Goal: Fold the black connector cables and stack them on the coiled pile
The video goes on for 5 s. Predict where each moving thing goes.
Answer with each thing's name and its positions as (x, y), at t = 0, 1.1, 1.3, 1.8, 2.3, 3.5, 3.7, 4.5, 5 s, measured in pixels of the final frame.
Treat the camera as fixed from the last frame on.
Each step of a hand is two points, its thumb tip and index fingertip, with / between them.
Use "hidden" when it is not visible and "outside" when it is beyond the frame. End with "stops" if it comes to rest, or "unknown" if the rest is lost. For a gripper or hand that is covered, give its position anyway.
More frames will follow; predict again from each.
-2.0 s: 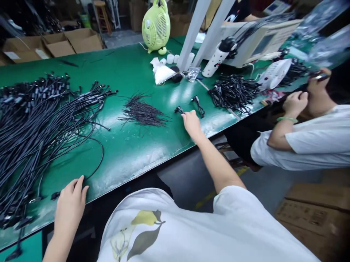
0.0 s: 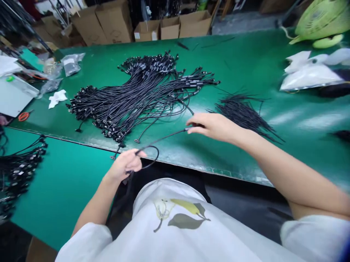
black connector cable: (157, 143) (174, 149) (178, 151) (179, 156) (186, 156) (192, 146) (188, 142) (182, 158) (187, 150)
left hand: (133, 152)/(143, 153) (166, 146)/(171, 153) (172, 151)/(172, 163) (185, 170)/(182, 169) (182, 158)/(179, 167) (189, 153)/(185, 159) (191, 149)/(189, 153) (185, 159)/(181, 165) (186, 159)/(188, 160)
right hand: (188, 131)/(188, 129) (183, 135)/(180, 144) (184, 137)/(181, 145) (185, 141)/(176, 144) (191, 143)/(187, 144) (264, 112)/(256, 117) (265, 117)/(261, 119) (188, 159)/(188, 158) (187, 155)/(188, 157)

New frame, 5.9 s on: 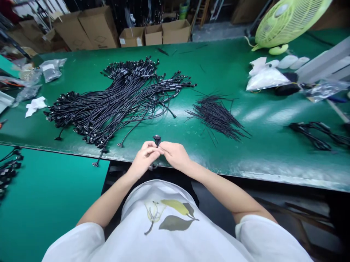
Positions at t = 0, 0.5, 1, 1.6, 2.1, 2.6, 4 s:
black connector cable: (310, 136) (310, 136) (310, 136) (328, 128) hidden hidden hidden
black connector cable: (156, 147) (164, 147) (242, 135) hidden hidden hidden hidden
black connector cable: hidden hidden hidden hidden (138, 121) (112, 95) (150, 143)
black twist tie: (157, 148) (165, 149) hidden hidden hidden hidden hidden
left hand: (156, 149)/(160, 154) (166, 147)/(170, 148) (159, 142)/(158, 133) (124, 124)/(126, 124) (121, 136)/(124, 136) (76, 133)/(81, 142) (144, 144)/(148, 151)
right hand: (160, 148)/(162, 155) (169, 150)/(171, 157) (239, 139)/(235, 139) (323, 116)/(319, 116) (161, 113)/(162, 114) (148, 66)/(152, 72) (152, 132)/(154, 139)

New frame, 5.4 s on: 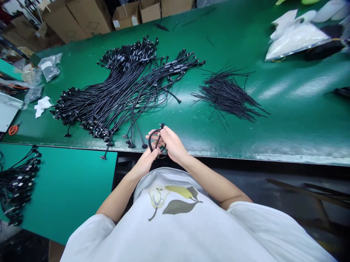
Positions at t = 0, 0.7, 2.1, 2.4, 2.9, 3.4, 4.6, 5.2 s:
black connector cable: (157, 142) (164, 151) (180, 165) (179, 167) (175, 163) (166, 136) (169, 141) (168, 148)
left hand: (161, 150)/(160, 153) (164, 151)/(170, 161) (186, 161)/(183, 171) (188, 163)/(185, 170) (185, 157)/(184, 168) (168, 138)/(169, 144) (171, 141)/(173, 145) (170, 148)/(170, 151)
right hand: (160, 128)/(156, 133) (158, 132)/(160, 138) (185, 163)/(187, 162) (185, 160)/(188, 162) (182, 163)/(185, 163) (240, 94)/(238, 96) (175, 143)/(171, 142) (172, 146)/(176, 149)

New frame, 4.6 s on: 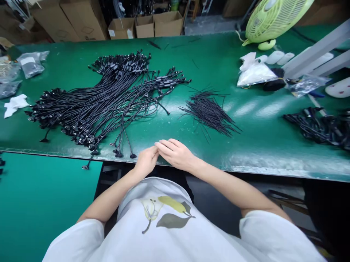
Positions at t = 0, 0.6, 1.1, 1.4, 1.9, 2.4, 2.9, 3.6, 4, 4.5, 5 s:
black connector cable: (157, 152) (156, 160) (156, 138) (146, 156) (157, 143) (157, 134) (233, 129) hidden hidden hidden hidden
black connector cable: hidden hidden hidden hidden hidden hidden hidden hidden hidden (97, 113) (69, 110)
black twist tie: hidden hidden (156, 140) (147, 151) (158, 142) (159, 139) hidden hidden hidden hidden hidden
left hand: (160, 153)/(161, 156) (158, 159)/(158, 162) (153, 142)/(161, 150) (137, 131)/(153, 143) (155, 142)/(160, 140) (164, 141)/(160, 137) (141, 146)/(136, 137) (95, 148)/(100, 141) (103, 117)/(105, 115) (83, 121)/(89, 123) (17, 132)/(25, 135)
right hand: (163, 154)/(160, 153) (160, 157)/(164, 160) (158, 136)/(159, 144) (150, 151)/(154, 155) (163, 141)/(160, 145) (161, 146)/(156, 140) (242, 136)/(237, 135) (183, 126)/(179, 127) (139, 128)/(139, 129) (106, 110)/(110, 110) (90, 98)/(98, 96)

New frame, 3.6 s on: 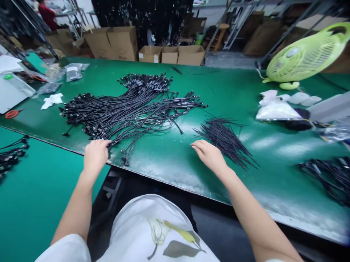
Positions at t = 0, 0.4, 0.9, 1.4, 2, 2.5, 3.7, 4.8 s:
black connector cable: hidden hidden (118, 119) (97, 112) (56, 100) (115, 140) (150, 150) (154, 167)
left hand: (108, 150)/(114, 145) (121, 123)/(122, 122) (106, 124)/(109, 127) (53, 123)/(57, 126) outside (101, 152)/(111, 153) (140, 149)/(144, 158) (155, 172)/(154, 182)
right hand: (195, 147)/(192, 147) (152, 140)/(151, 141) (126, 118)/(129, 118) (117, 106)/(123, 105) (115, 100)/(117, 104) (123, 133)/(130, 132) (150, 139)/(151, 144) (159, 149)/(150, 154)

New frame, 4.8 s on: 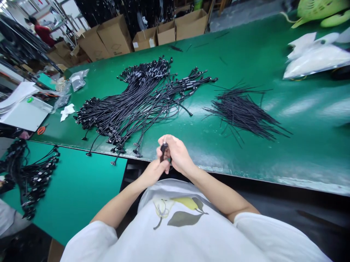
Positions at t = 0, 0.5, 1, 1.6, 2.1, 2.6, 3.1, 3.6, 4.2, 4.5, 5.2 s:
black connector cable: (165, 153) (169, 157) (175, 160) (177, 149) (194, 141) (178, 151) (169, 162) (165, 165) (169, 141) (158, 155) (171, 144)
black twist tie: hidden hidden hidden (241, 118) (208, 139) hidden hidden hidden (169, 140) (160, 153) (171, 146)
left hand: (167, 158)/(169, 167) (168, 158)/(171, 169) (174, 164)/(173, 168) (177, 152)/(175, 159) (193, 144)/(194, 145) (179, 151)/(179, 155) (176, 157)/(173, 161) (174, 158)/(172, 160) (164, 142)/(172, 144) (149, 135)/(166, 148) (171, 146)/(173, 141)
right hand: (166, 134)/(159, 141) (175, 126)/(163, 144) (179, 163)/(177, 163) (235, 126)/(229, 129) (214, 136)/(212, 138) (179, 157)/(176, 154) (174, 158)/(177, 159) (176, 158)/(179, 160) (170, 137)/(171, 145) (164, 152)/(166, 157) (173, 151)/(179, 161)

